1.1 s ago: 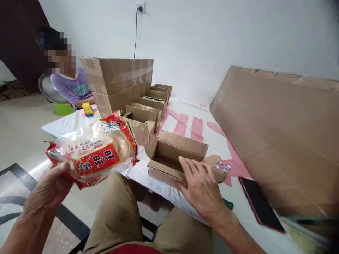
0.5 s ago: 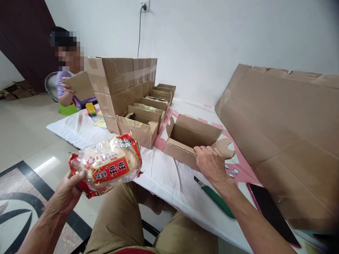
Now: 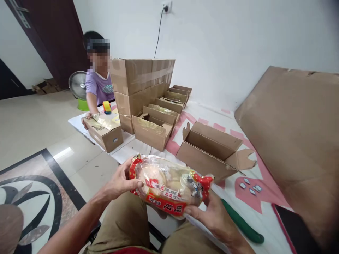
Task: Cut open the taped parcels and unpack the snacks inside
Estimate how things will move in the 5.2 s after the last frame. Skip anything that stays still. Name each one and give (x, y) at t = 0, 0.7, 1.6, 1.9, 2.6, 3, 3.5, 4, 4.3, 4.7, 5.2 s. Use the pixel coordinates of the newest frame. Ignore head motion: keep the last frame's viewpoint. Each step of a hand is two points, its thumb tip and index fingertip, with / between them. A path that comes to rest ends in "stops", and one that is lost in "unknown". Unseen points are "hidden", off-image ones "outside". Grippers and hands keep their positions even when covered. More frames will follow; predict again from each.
red rice cracker bag: (168, 186) (140, 132) (155, 127) (162, 124) (172, 118) (171, 115) (179, 117) stops
open empty cardboard box: (211, 155) (211, 155) (211, 155) (211, 155) (211, 155) (211, 155) (211, 155) (210, 153) (193, 143) (158, 131) (153, 125)
left hand: (143, 181)/(145, 162) (141, 153)/(133, 141) (153, 146)/(138, 133) (155, 141)/(142, 130) (162, 130)/(151, 120) (164, 127)/(153, 117) (164, 137)/(158, 125) (193, 144)/(185, 132) (171, 137)/(167, 133) (142, 133)/(135, 131) (151, 139)/(145, 133)
right hand: (183, 200)/(183, 178) (153, 150)/(158, 145) (158, 145)/(159, 145) (163, 150)/(166, 145) (164, 153)/(166, 147) (163, 154)/(166, 147) (164, 161)/(163, 153) (234, 176)/(243, 168) (203, 156)/(205, 154) unknown

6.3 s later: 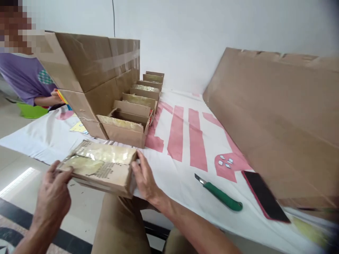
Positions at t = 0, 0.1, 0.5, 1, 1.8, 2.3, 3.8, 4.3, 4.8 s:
taped cardboard box with printed flap: (100, 168) (127, 171) (177, 177) (181, 178) (174, 177) (174, 179) (179, 180) (179, 181) (183, 191)
green utility knife: (219, 193) (219, 193) (219, 193) (223, 187) (173, 176) (177, 180) (225, 190) (217, 188) (227, 196)
right hand: (131, 162)/(134, 148) (161, 166)/(159, 152) (215, 180)/(206, 172) (222, 190)/(216, 184) (179, 175)/(182, 176) (190, 177)/(190, 183) (210, 186)/(208, 182) (203, 183)/(201, 178) (218, 213)/(223, 217)

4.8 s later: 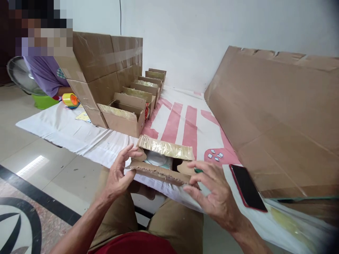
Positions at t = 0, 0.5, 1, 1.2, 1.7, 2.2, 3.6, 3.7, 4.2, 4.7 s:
taped cardboard box with printed flap: (162, 162) (164, 162) (168, 160) (167, 161) (165, 163) (165, 169) (168, 159) stops
green utility knife: (198, 170) (216, 187) stops
pack of wet wipes: (157, 159) (157, 159) (157, 159) (157, 159) (149, 155) (151, 147) (45, 139) (57, 128) (77, 141) (67, 153)
cardboard parcel with yellowish tape: hidden hidden (84, 128) (84, 128) (84, 128) (84, 128) (84, 128) (84, 128) (86, 126) (72, 125)
left hand: (134, 166)/(132, 145) (144, 167)/(154, 165) (146, 168)/(147, 166) (145, 161)/(147, 156) (139, 159)/(134, 145) (140, 158)/(140, 147) (61, 134)/(91, 117) (69, 147)/(97, 120) (102, 130)/(107, 123) (62, 129)/(68, 125)
right hand: (187, 180)/(192, 185) (163, 170)/(161, 167) (169, 150)/(163, 142) (168, 151)/(162, 149) (158, 167)/(150, 149) (162, 153)/(157, 136) (114, 153)/(139, 110) (121, 140)/(145, 108) (123, 156)/(143, 129) (96, 165)/(117, 143)

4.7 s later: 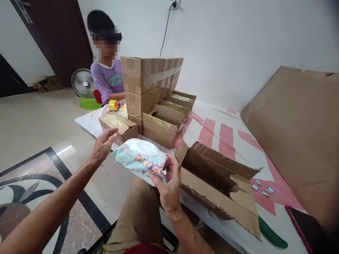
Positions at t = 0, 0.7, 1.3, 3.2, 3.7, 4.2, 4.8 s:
taped cardboard box with printed flap: (217, 183) (217, 183) (217, 183) (217, 183) (223, 185) (185, 145) (165, 130)
pack of wet wipes: (142, 159) (152, 144) (152, 145) (184, 126) (184, 126) (184, 126) hidden
left hand: (119, 133)/(121, 130) (140, 151)/(140, 138) (150, 149)/(147, 148) (166, 148)/(165, 141) (194, 184)/(194, 164) (161, 139)/(155, 133) (160, 137)/(148, 130)
right hand: (149, 173)/(164, 155) (156, 167)/(190, 133) (157, 154)/(166, 145) unknown

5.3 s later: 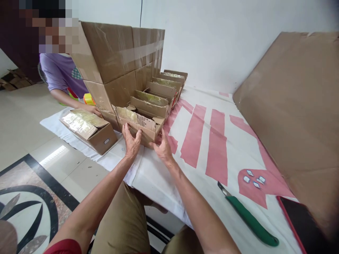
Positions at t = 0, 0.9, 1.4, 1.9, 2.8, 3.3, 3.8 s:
green utility knife: (248, 217) (248, 217) (248, 217) (248, 217) (229, 189) (234, 197) (234, 197)
cardboard parcel with yellowish tape: (89, 130) (89, 130) (89, 130) (89, 130) (89, 130) (89, 130) (107, 138)
small white label sticker: hidden hidden (260, 200) (254, 197) hidden hidden hidden
left hand: (140, 130)/(127, 122) (144, 171)/(143, 164) (149, 182)/(149, 176) (150, 183)/(151, 180) (98, 165)/(96, 157) (77, 135)/(75, 131) (78, 131)/(78, 133)
right hand: (152, 142)/(162, 127) (173, 155)/(170, 157) (269, 200)/(259, 204) (256, 200)/(248, 202) (228, 194)/(226, 189) (128, 165)/(128, 151) (119, 166)/(124, 147)

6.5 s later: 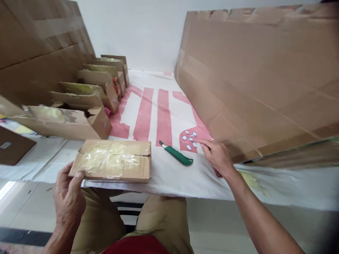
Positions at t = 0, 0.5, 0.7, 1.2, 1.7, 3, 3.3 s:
green utility knife: (177, 155) (177, 155) (175, 151) (176, 146) (149, 141) (133, 149) (135, 148)
cardboard parcel with yellowish tape: (112, 161) (117, 162) (119, 161) (120, 161) (119, 160) (122, 161) (124, 161)
left hand: (84, 169)/(79, 161) (88, 164)/(82, 151) (87, 165)/(82, 152) (88, 159)/(86, 148) (84, 151)/(91, 142) (88, 154)/(94, 144) (89, 154)/(95, 143)
right hand: (203, 144)/(196, 144) (152, 162)/(150, 150) (167, 156)/(166, 151) (176, 151)/(173, 147) (131, 148)/(125, 141) (136, 151)/(131, 153) (140, 152)/(135, 151)

